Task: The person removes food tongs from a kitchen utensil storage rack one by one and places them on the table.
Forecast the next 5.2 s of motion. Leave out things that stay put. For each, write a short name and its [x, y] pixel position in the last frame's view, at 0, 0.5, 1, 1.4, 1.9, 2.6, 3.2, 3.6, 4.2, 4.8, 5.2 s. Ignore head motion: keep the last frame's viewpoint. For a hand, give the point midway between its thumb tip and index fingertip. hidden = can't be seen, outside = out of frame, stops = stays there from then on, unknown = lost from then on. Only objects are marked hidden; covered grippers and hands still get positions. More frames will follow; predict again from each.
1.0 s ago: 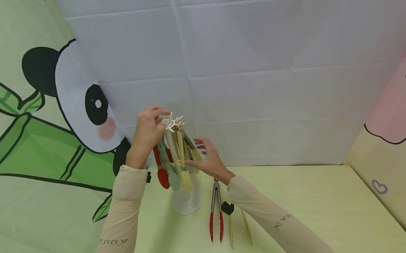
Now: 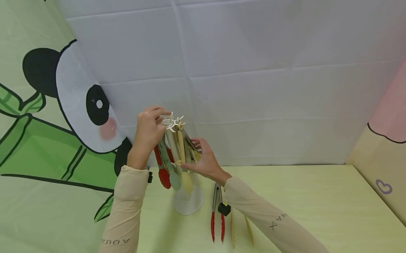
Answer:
yellow-tipped steel tongs: [185, 156] [186, 155] [190, 155] [192, 155] [199, 156] [209, 159] [216, 162] [221, 166] [231, 170] [239, 174] [244, 177]
right hand: [180, 152] [182, 151] [185, 151] [187, 150] [194, 153] [203, 155] [211, 158] [215, 162] [227, 164] [235, 168] [240, 168]

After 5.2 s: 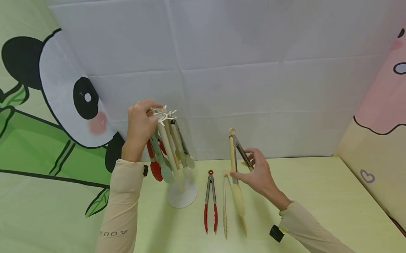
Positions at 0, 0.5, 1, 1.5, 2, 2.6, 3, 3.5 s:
yellow-tipped steel tongs: [236, 169] [243, 172] [248, 177] [249, 181] [249, 182] [248, 184] [248, 185] hidden
right hand: [231, 161] [238, 164] [242, 168] [244, 172] [244, 174] [243, 176] [242, 178] unknown

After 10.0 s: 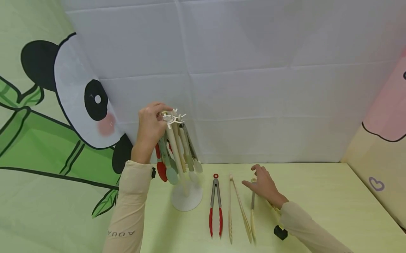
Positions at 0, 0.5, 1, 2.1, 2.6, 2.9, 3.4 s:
right hand: [240, 176] [233, 169] [224, 165] [208, 159] [202, 157] [198, 158] [191, 157]

